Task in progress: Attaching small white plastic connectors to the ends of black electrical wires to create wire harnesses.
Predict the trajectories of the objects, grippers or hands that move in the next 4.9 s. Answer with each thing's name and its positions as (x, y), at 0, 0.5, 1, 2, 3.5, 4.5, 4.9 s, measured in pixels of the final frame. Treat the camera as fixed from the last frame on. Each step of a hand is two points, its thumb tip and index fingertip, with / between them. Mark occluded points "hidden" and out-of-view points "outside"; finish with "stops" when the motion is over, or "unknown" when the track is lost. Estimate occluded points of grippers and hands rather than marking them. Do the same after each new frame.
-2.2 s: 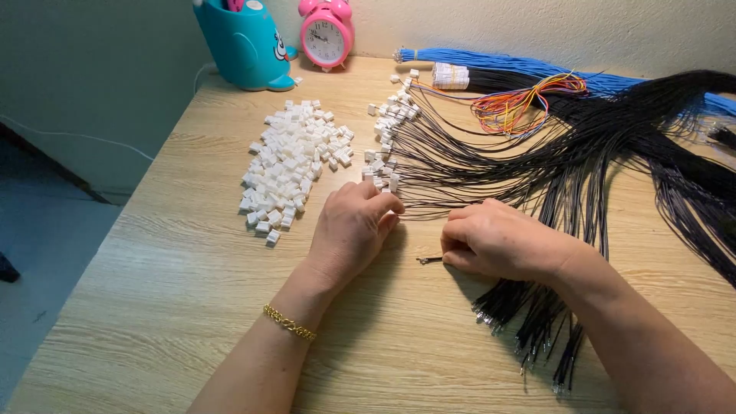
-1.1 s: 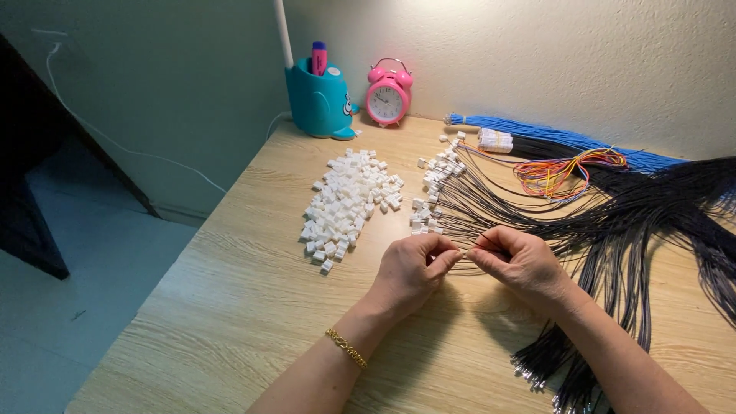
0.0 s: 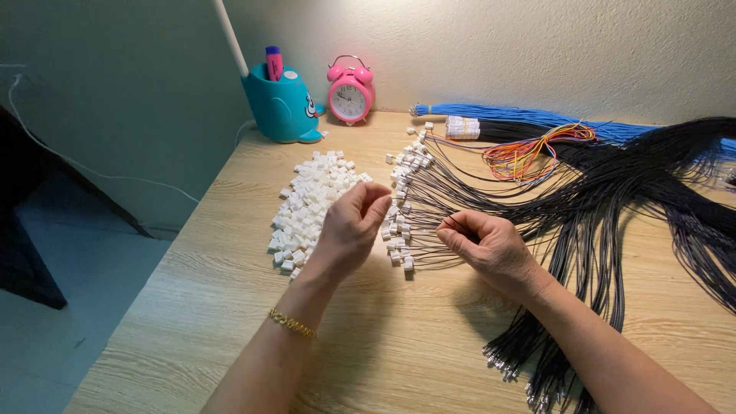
few black wires with metal tips: (449, 223) (449, 225) (446, 234) (444, 224) (438, 229) (438, 235) (438, 235)
small white plastic connector: (388, 195) (413, 235) (417, 235) (413, 274) stops
left hand: (389, 197)/(393, 197) (409, 228)/(421, 225) (415, 229)/(422, 230) (423, 228)/(418, 211) (358, 206)/(356, 210) (417, 227)/(422, 221) (417, 229)/(422, 222)

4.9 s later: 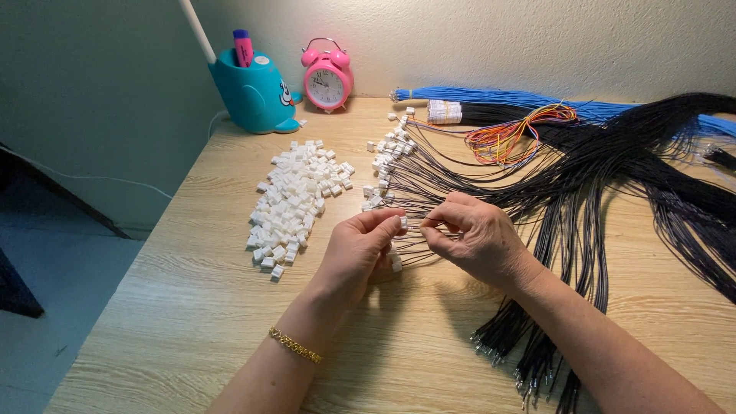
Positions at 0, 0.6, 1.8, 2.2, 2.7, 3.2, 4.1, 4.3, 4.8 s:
few black wires with metal tips: (423, 225) (419, 226) (436, 193) (419, 218) (419, 222) (420, 221) hidden hidden hidden
black wires fitted with white connectors: (428, 185) (428, 185) (428, 185) (428, 185) (428, 185) (428, 185) (428, 185) (428, 185) (441, 196)
left hand: (401, 219)/(406, 212) (407, 222)/(409, 215) (343, 181)/(343, 188) (355, 208)/(356, 215) (410, 218)/(405, 206) (405, 224)/(403, 210) (392, 216)/(397, 202) (395, 220)/(396, 205) (407, 249)/(402, 243)
right hand: (422, 232)/(427, 233) (422, 230)/(422, 229) (441, 202)/(440, 202) (424, 218)/(421, 216) (424, 223)/(423, 218) (421, 223)/(422, 221) (446, 203)/(438, 192) (499, 245)/(488, 238) (504, 318)/(511, 306)

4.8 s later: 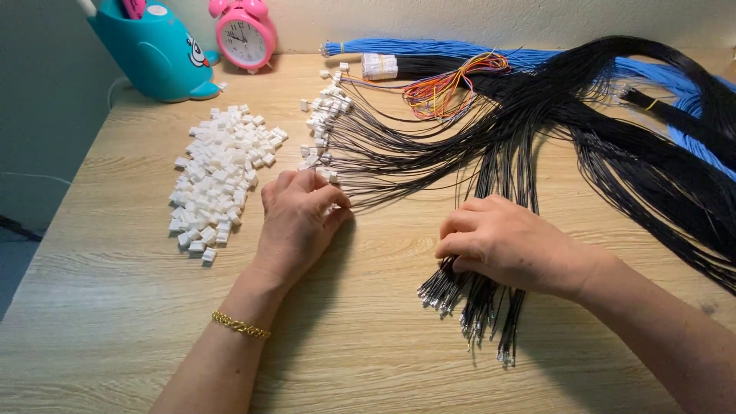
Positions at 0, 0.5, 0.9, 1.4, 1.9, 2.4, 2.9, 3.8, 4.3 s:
bunch of black wires with metal tips: (444, 279) (427, 272) (379, 187) (347, 165) (356, 169) (360, 163) (361, 168) (368, 159) (367, 169)
black wires fitted with white connectors: (375, 153) (373, 149) (357, 135) stops
left hand: (349, 214)/(343, 208) (344, 202)/(339, 188) (326, 187)/(335, 163) (341, 174)/(336, 156) (344, 179)/(335, 160) (343, 178)/(335, 159) (337, 181)/(329, 160) (348, 179)/(351, 181) (342, 173)/(346, 174)
right hand: (448, 270)/(453, 257) (441, 269)/(446, 255) (396, 191)/(398, 199) (361, 176)/(355, 179) (351, 178)/(348, 178) (353, 169)/(358, 183) (352, 175)/(355, 182) (360, 169)/(357, 171) (354, 179)/(355, 180)

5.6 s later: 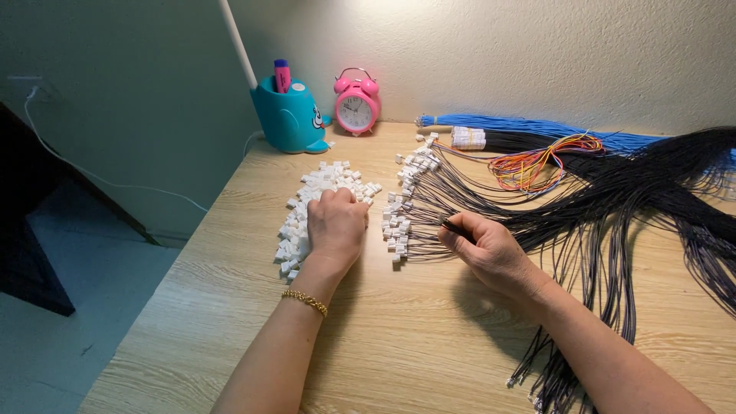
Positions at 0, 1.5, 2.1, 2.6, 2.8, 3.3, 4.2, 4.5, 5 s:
small white plastic connector: hidden (422, 223) (426, 231) (428, 233) (428, 235) (435, 233) hidden hidden hidden
left hand: (361, 214)/(362, 215) (418, 222)/(425, 216) (423, 229)/(430, 221) (423, 231)/(429, 223) (424, 232)/(428, 224) (432, 232)/(433, 223) (430, 230)/(429, 229) (360, 228)/(348, 220) (383, 219)/(382, 211)

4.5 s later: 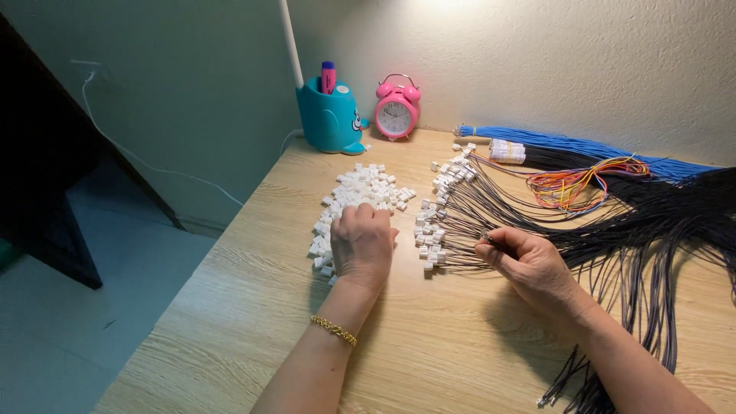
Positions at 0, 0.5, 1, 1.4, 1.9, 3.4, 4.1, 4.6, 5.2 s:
small white plastic connector: hidden hidden (462, 249) (460, 251) (465, 255) (449, 247) hidden hidden (442, 283)
left hand: (393, 232)/(383, 223) (417, 225)/(417, 216) (460, 246)/(469, 242) (458, 250)/(462, 240) (461, 256)/(468, 243) (453, 245)/(452, 231) (473, 244)/(471, 240) (465, 249)/(463, 247) (376, 247)/(374, 239)
right hand: (479, 250)/(476, 246) (481, 245)/(477, 245) (486, 250)/(485, 256) (484, 257)/(482, 257) (486, 260)/(483, 258) (480, 238)/(477, 248) (470, 259)/(471, 269) (478, 251)/(479, 253) (479, 249)/(476, 252)

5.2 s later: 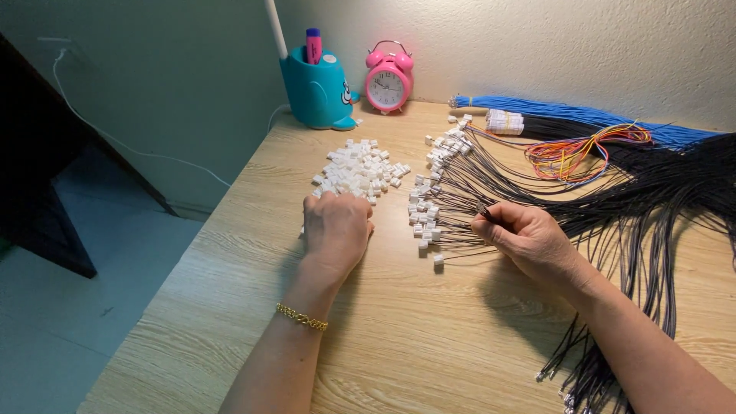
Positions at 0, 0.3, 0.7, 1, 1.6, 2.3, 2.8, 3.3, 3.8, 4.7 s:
small white plastic connector: hidden (410, 214) (449, 224) (449, 226) (452, 226) (460, 225) (453, 250) (446, 275) hidden hidden
left hand: (369, 226)/(367, 218) (408, 215)/(411, 206) (450, 226)/(453, 208) (450, 230)/(454, 211) (454, 229)/(454, 217) (461, 228)/(459, 218) (468, 219)/(464, 203) (474, 226)/(473, 215) (470, 224)/(469, 214) (465, 215)/(461, 206)
right hand: (475, 224)/(473, 227) (475, 222)/(472, 224) (473, 223)/(474, 225) (472, 227)/(474, 227) (475, 232)/(476, 229) (470, 234)/(468, 230) (475, 215)/(469, 229) (468, 235)/(475, 251) (475, 222)/(476, 236) (476, 216)/(477, 229)

